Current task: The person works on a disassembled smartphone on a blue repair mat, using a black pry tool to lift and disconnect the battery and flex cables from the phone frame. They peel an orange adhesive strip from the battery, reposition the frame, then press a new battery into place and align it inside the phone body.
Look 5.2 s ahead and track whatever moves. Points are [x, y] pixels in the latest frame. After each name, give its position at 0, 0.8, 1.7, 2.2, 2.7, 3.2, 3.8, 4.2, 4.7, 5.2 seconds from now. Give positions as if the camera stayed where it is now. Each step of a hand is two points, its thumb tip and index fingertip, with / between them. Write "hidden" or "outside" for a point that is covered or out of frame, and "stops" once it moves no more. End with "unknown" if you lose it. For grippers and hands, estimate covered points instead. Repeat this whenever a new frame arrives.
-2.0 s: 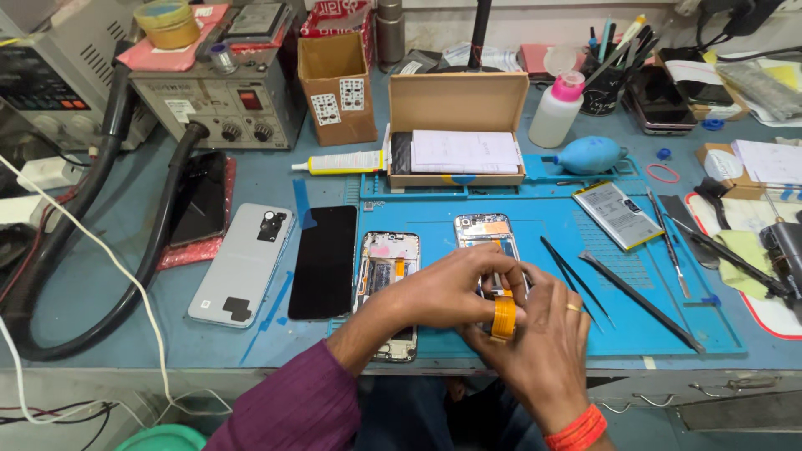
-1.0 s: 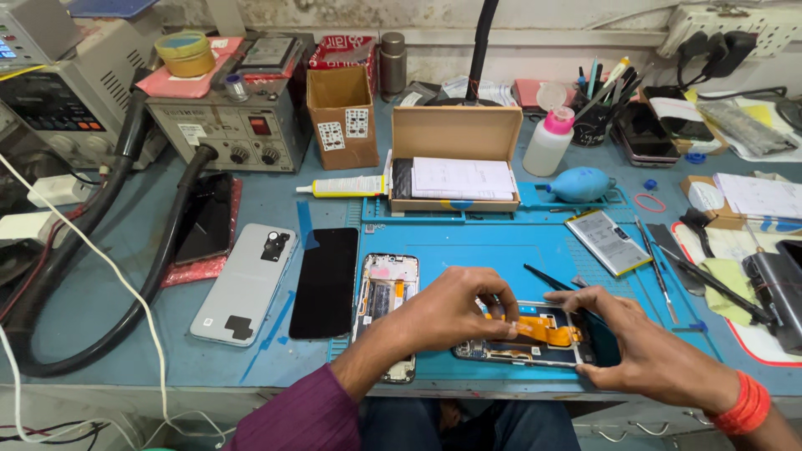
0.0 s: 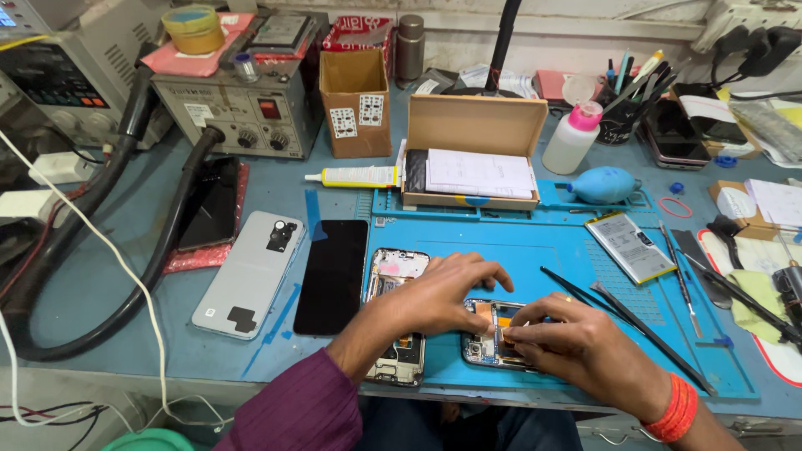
open phone frame with orange flex cables: [530, 338] [529, 338] [527, 337] [527, 337] [527, 337] [527, 335] [527, 336] [529, 337] [530, 338] [501, 302]
left hand: [488, 337]/[507, 289] [486, 340]/[510, 288] [487, 341]/[508, 289] [486, 342]/[508, 290] [485, 340]/[508, 289] [486, 340]/[508, 289] [487, 340]/[508, 286] [486, 338]/[506, 289] [488, 334]/[506, 291] [488, 274]/[484, 240]
right hand: [525, 356]/[509, 337] [521, 362]/[489, 339] [525, 363]/[491, 340] [531, 368]/[493, 341] [528, 369]/[494, 343] [506, 381]/[496, 355] [510, 361]/[496, 344] [530, 373]/[508, 312] [556, 381]/[533, 303] [490, 347]/[516, 303]

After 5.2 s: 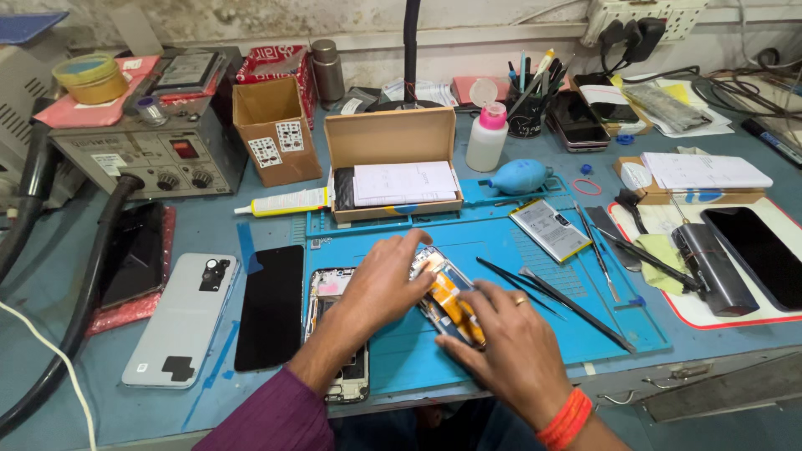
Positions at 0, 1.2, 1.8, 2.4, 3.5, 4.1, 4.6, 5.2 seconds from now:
open phone frame with orange flex cables: [450, 298] [473, 305] [469, 305] [467, 302] [473, 303] stops
black pry tool: [578, 309] [587, 289] [568, 285] [499, 299] [515, 264] [505, 294] [503, 287] [529, 271]
left hand: [435, 274]/[427, 242] [437, 268]/[442, 241] [436, 277]/[437, 245] [435, 267]/[435, 227] [441, 281]/[439, 233] [442, 267]/[446, 232] stops
right hand: [445, 344]/[464, 297] [570, 293]/[566, 284] [537, 287]/[544, 275] [486, 300]/[482, 282] [498, 279]/[494, 265] [506, 317]/[499, 303] [503, 312]/[498, 298] [522, 288]/[513, 289]

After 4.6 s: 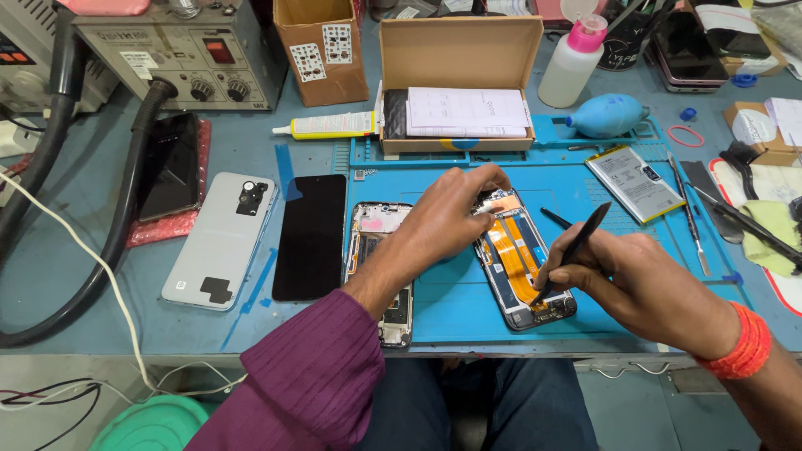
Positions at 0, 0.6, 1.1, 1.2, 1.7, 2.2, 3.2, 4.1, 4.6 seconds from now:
black pry tool: [571, 251] [603, 235] [556, 260] [559, 251] [554, 247] [555, 250] [559, 252] [654, 196] [602, 228]
right hand: [558, 276]/[554, 260] [582, 252]/[569, 251] [529, 276]/[544, 269] [533, 274]/[534, 267] [520, 271]/[528, 290] [520, 271]/[530, 290] [529, 278]/[532, 290] [625, 193]/[598, 236] [564, 238]/[557, 220]

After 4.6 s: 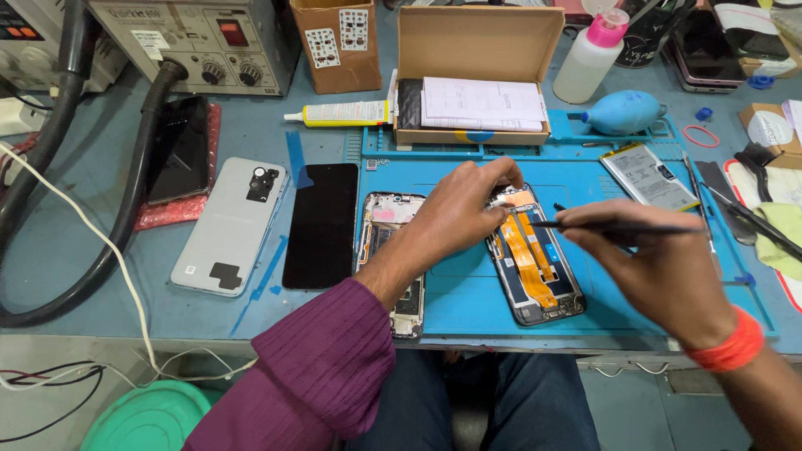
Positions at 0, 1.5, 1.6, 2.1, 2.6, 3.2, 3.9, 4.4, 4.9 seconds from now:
black pry tool: [614, 227] [601, 260] [596, 257] [598, 252] [586, 246] [565, 230] [599, 286] [618, 312] [619, 318]
left hand: [504, 209]/[515, 183] [504, 209]/[511, 177] [504, 206]/[517, 175] [505, 205]/[520, 183] [499, 219]/[515, 225] [505, 209]/[510, 187] stops
right hand: [575, 235]/[568, 217] [574, 291]/[565, 271] [575, 288]/[563, 270] [572, 283]/[563, 271] [566, 284]/[559, 270] [539, 237]/[527, 221] [577, 291]/[551, 275] [603, 312]/[566, 295] [611, 318]/[562, 296]

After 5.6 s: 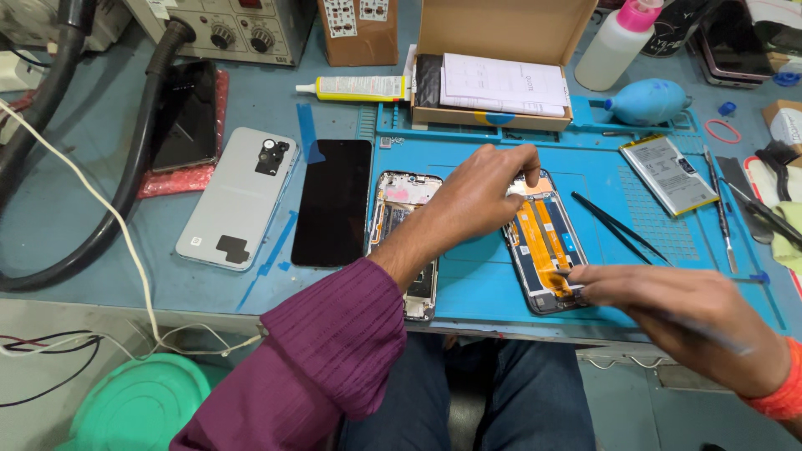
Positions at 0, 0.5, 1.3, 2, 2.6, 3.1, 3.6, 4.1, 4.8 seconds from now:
black pry tool: [654, 313] [644, 251] [661, 261] [690, 263] [680, 252] [668, 249] stops
left hand: [517, 195]/[526, 179] [518, 197]/[525, 180] [518, 199]/[526, 180] [527, 215]/[528, 182] [534, 281]/[555, 180] [541, 287]/[555, 175] [548, 290]/[552, 172] [519, 281]/[544, 172] [531, 264]/[549, 165]
right hand: [628, 313]/[589, 290] [592, 264]/[585, 254] [606, 265]/[603, 261] [639, 258]/[635, 254] [631, 254]/[628, 250] [619, 255]/[608, 258] [615, 255]/[607, 255] [619, 252]/[611, 249] [621, 250]/[616, 247]

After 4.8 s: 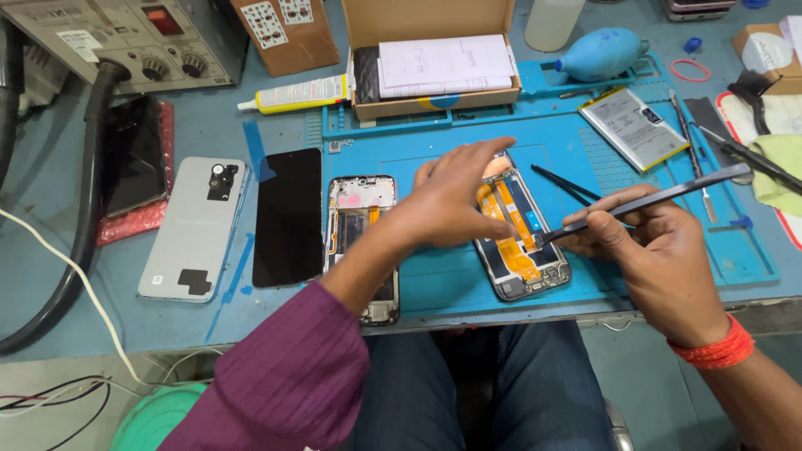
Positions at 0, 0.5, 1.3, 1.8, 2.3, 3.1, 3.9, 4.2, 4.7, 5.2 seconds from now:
black pry tool: [644, 203] [606, 205] [613, 195] [569, 217] [622, 175] [655, 171] [612, 188] [578, 197] [579, 188] [583, 189]
left hand: [511, 242]/[515, 137] [498, 241]/[509, 143] [508, 250]/[515, 149] [518, 247]/[518, 150] [509, 222]/[511, 143] [511, 215]/[503, 139] [502, 243]/[511, 143] [506, 248]/[513, 143] [515, 246]/[520, 148] [506, 241]/[514, 145]
right hand: [597, 215]/[593, 211] [560, 222]/[556, 216] [576, 236]/[566, 204] [553, 253]/[542, 237] [591, 199]/[580, 195] [614, 198]/[608, 184] [566, 212]/[568, 202] [539, 226]/[539, 208] [544, 219]/[545, 205] [546, 216]/[547, 206]

